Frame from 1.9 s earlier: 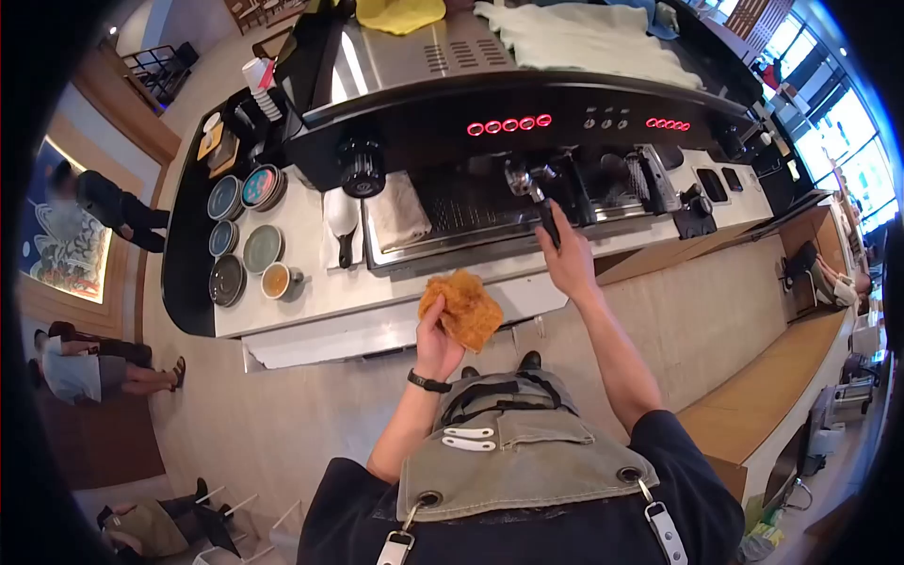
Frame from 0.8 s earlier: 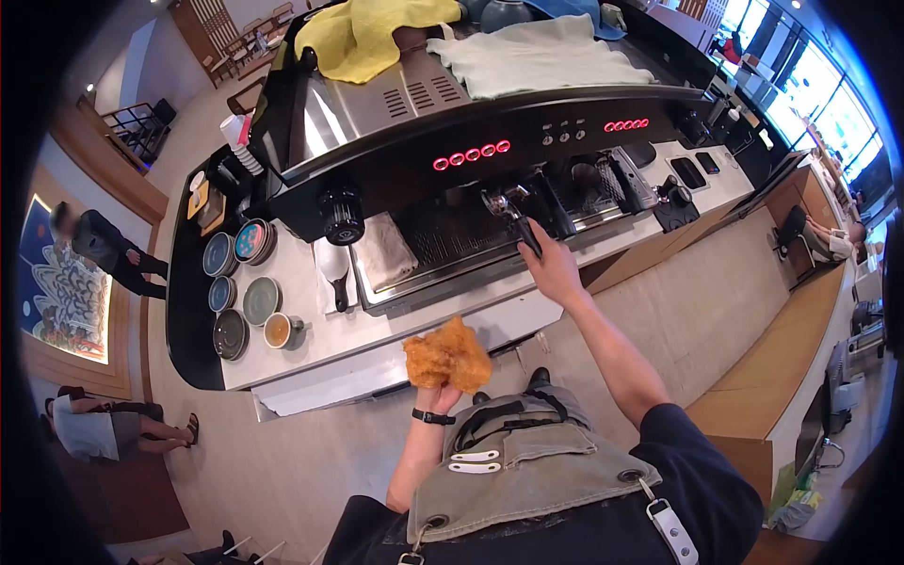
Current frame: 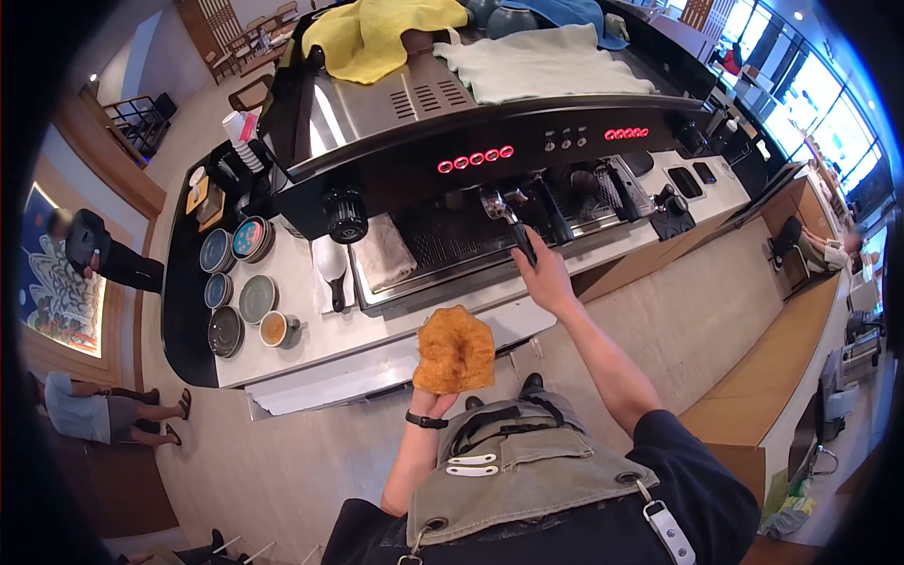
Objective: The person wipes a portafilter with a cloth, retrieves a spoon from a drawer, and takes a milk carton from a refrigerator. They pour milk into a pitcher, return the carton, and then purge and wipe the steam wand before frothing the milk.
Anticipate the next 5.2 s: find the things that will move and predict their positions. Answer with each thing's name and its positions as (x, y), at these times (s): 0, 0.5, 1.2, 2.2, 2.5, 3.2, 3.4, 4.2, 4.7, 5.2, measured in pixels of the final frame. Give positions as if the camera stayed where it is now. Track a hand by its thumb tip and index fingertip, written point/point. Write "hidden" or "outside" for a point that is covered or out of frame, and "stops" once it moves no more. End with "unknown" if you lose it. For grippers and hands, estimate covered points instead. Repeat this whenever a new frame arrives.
chrome portafilter with black handle: (508, 216) (510, 217) (508, 224) (750, 330) (741, 306) (694, 266) (682, 261) (655, 276) (728, 261) (764, 228)
orange cloth: (453, 350) (444, 347) (452, 343) (728, 325) (739, 303) (688, 266) (672, 264) (643, 261) (727, 248) (761, 219)
left hand: (429, 346)/(449, 325) (418, 343)/(441, 319) (432, 339)/(453, 316) (726, 317)/(728, 312) (742, 290)/(737, 287) (697, 261)/(683, 238) (681, 265)/(668, 241) (652, 226)/(653, 235) (732, 229)/(737, 238) (768, 222)/(763, 222)
right hand: (515, 248)/(523, 225) (515, 250)/(509, 245) (526, 254)/(505, 253) (746, 358)/(747, 352) (737, 339)/(747, 323) (697, 314)/(705, 293) (689, 306)/(698, 286) (684, 300)/(686, 281) (736, 296)/(743, 282) (769, 264)/(773, 253)

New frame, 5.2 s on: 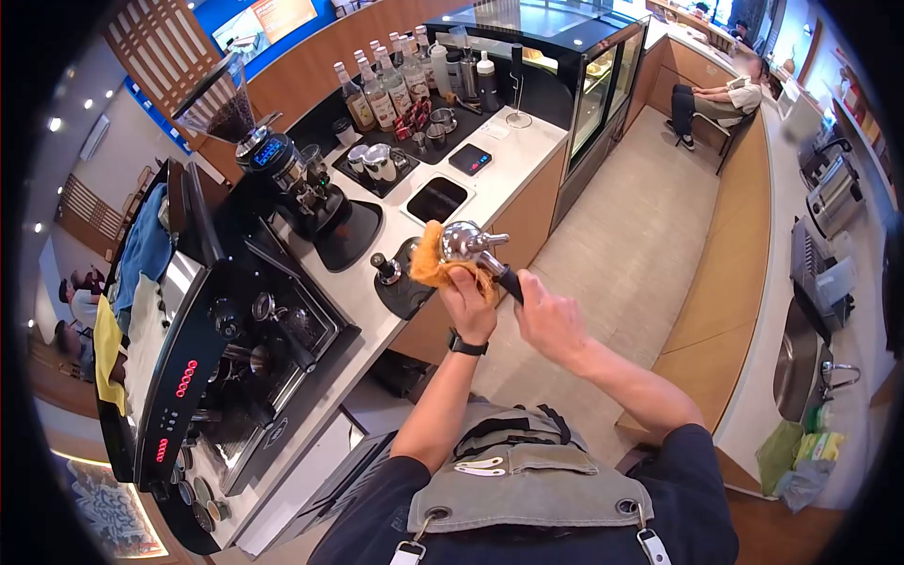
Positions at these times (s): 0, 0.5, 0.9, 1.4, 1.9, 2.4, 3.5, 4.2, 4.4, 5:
chrome portafilter with black handle: (479, 253) (491, 189) (481, 132) (466, 112) (482, 93) (442, 90) hidden hidden hidden hidden
orange cloth: (441, 263) (461, 195) (449, 166) (462, 150) (472, 147) (465, 170) (428, 228) (391, 443) (348, 436) (370, 346)
left hand: (451, 264)/(466, 252) (460, 178)/(459, 171) (436, 150)/(440, 143) (451, 127)/(457, 123) (466, 122)/(467, 124) (427, 147)/(440, 136) (413, 222)/(402, 220) (369, 477)/(367, 472) (321, 462)/(315, 457) (284, 372)/(279, 366)
right hand: (521, 303)/(524, 278) (525, 235)/(525, 216) (504, 171)/(506, 164) (490, 137)/(483, 145) (499, 113)/(499, 120) (454, 104)/(453, 93) (451, 170)/(433, 196) (373, 430)/(366, 432) (333, 422)/(332, 424) (342, 347)/(337, 331)

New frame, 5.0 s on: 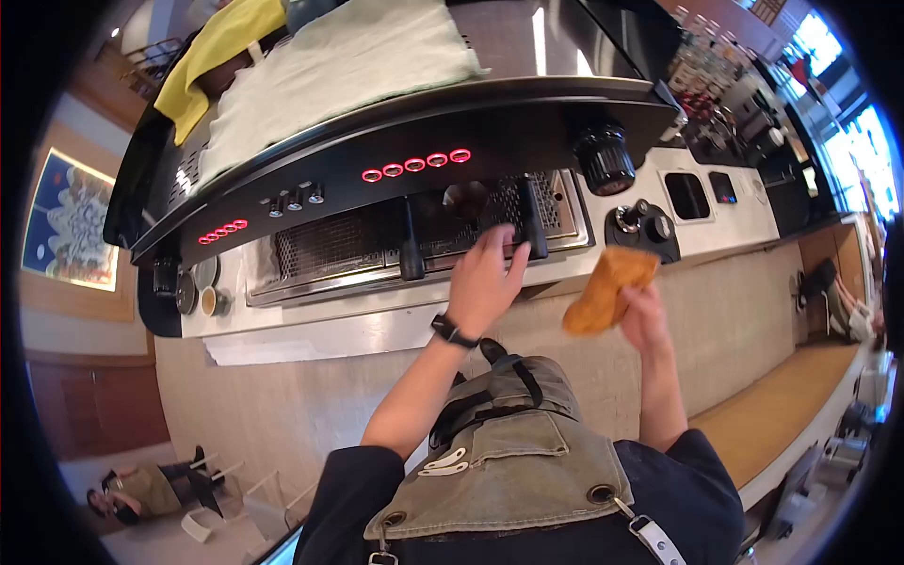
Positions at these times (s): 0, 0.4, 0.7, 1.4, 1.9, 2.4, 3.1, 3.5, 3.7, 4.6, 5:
orange cloth: (610, 288) (583, 201) (557, 204) (542, 214) (551, 199) stops
second portafilter with black handle: (530, 209) (507, 198) (504, 198) (485, 214) (386, 274) (386, 274) (386, 274) hidden hidden hidden hidden
large steel milk pitcher: (668, 117) (668, 117) (668, 117) (668, 117) (668, 117) (680, 110) (784, 204) (801, 188) (722, 268) (281, 354) (263, 351)
small steel milk pitcher: (648, 94) (648, 94) (648, 94) (648, 94) (648, 94) (648, 94) (668, 90) (740, 150) (565, 348) (270, 364) (273, 344)
left hand: (526, 250)/(509, 233) (542, 225)/(514, 217) (532, 225)/(502, 207) (542, 233)/(501, 213) (633, 318)/(637, 287) (723, 109)/(717, 99) (670, 105)/(659, 75) (743, 175)/(722, 121) (595, 381)/(538, 347) (280, 369)/(260, 368) (278, 356)/(257, 345)
right hand: (621, 284)/(613, 258) (589, 180)/(586, 165) (566, 186)/(561, 178) (565, 203)/(561, 183) (697, 148)/(696, 140) (686, 126)/(685, 91) (798, 226)/(770, 199) (803, 207)/(778, 161) (730, 270)/(687, 224) (310, 361)/(291, 328) (305, 356)/(286, 327)

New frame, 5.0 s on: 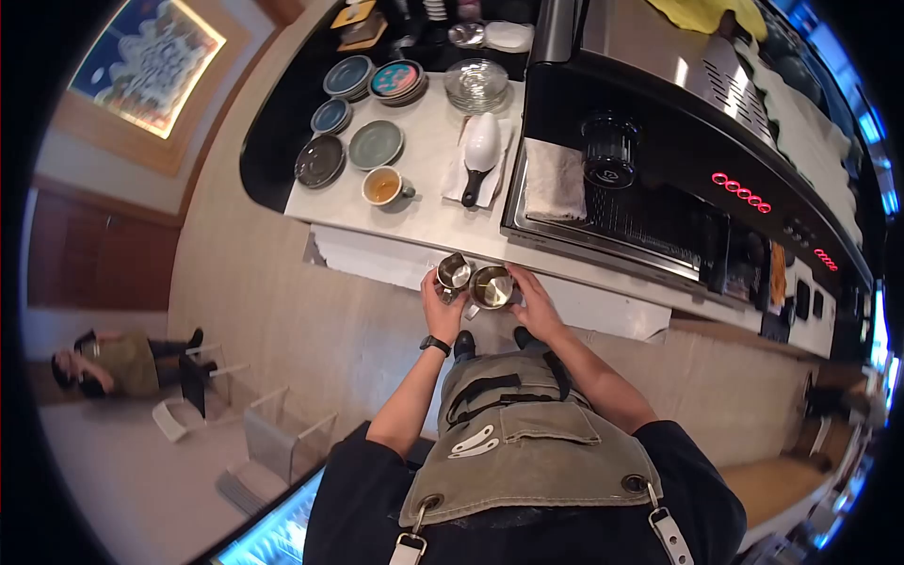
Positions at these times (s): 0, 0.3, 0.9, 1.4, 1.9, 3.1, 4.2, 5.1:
large steel milk pitcher: (492, 288) (493, 283) (511, 306) hidden hidden hidden hidden hidden
small steel milk pitcher: (453, 274) (457, 273) (481, 305) hidden hidden hidden hidden hidden
left hand: (465, 293)/(436, 269) (463, 297)/(439, 266) (468, 278)/(452, 238) (730, 476)/(743, 475) (760, 455)/(763, 454) (781, 398)/(779, 392) (819, 404)/(816, 404) (829, 418)/(826, 418)
right hand: (514, 308)/(510, 267) (511, 309)/(523, 278) (598, 399)/(610, 389) (694, 513)/(697, 512) (756, 503)/(753, 503) (842, 471)/(842, 470) (850, 460)/(849, 459) (843, 458)/(842, 458)

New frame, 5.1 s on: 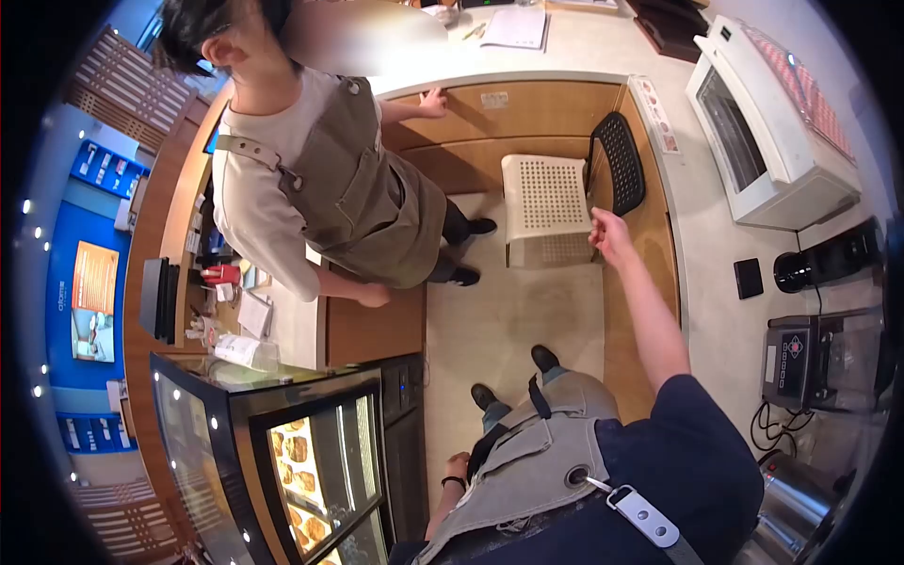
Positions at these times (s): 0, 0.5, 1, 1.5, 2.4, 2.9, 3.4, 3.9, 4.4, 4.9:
metal spoon: hidden hidden hidden hidden hidden hidden hidden hidden (565, 119) (464, 462)
left hand: (465, 451)/(468, 453) (467, 424)/(463, 422) (468, 457)/(464, 454) (466, 449)/(462, 445) (465, 453)/(460, 449) (471, 474)/(465, 474) (486, 499)/(487, 500) (480, 492)/(481, 492) (482, 489)/(479, 489) (485, 525)/(483, 516)
right hand: (597, 207)/(595, 212) (597, 265)/(598, 276) (598, 267)/(592, 271) (554, 302)/(546, 309) (553, 269)/(549, 267) (529, 137)/(531, 145) (548, 117)/(557, 118) (552, 118)/(559, 120) (569, 111)/(569, 117) (488, 476)/(480, 472)

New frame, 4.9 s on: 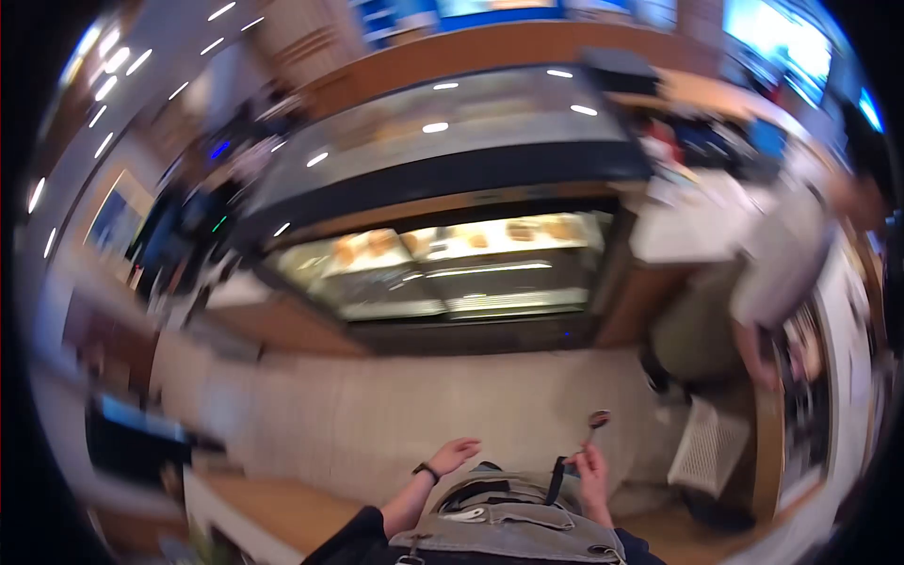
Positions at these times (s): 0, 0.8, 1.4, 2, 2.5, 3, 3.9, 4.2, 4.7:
metal spoon: (593, 428) (204, 361) (157, 354) (157, 315) (164, 312) (156, 283) hidden hidden hidden
left hand: (477, 449)/(480, 443) (200, 372)/(203, 369) (155, 356)/(157, 353) (150, 343)/(154, 344) (146, 336)/(150, 334) (145, 331)/(149, 328) (135, 399)/(137, 403) (120, 423)/(123, 425) (119, 413)/(123, 414)
right hand: (579, 454)/(578, 444) (210, 366)/(213, 369) (159, 353)/(161, 354) (158, 317)/(160, 318) (164, 313)/(165, 312) (156, 283)/(157, 281) (143, 330)/(143, 328) (131, 364)/(133, 362) (125, 391)/(126, 391)

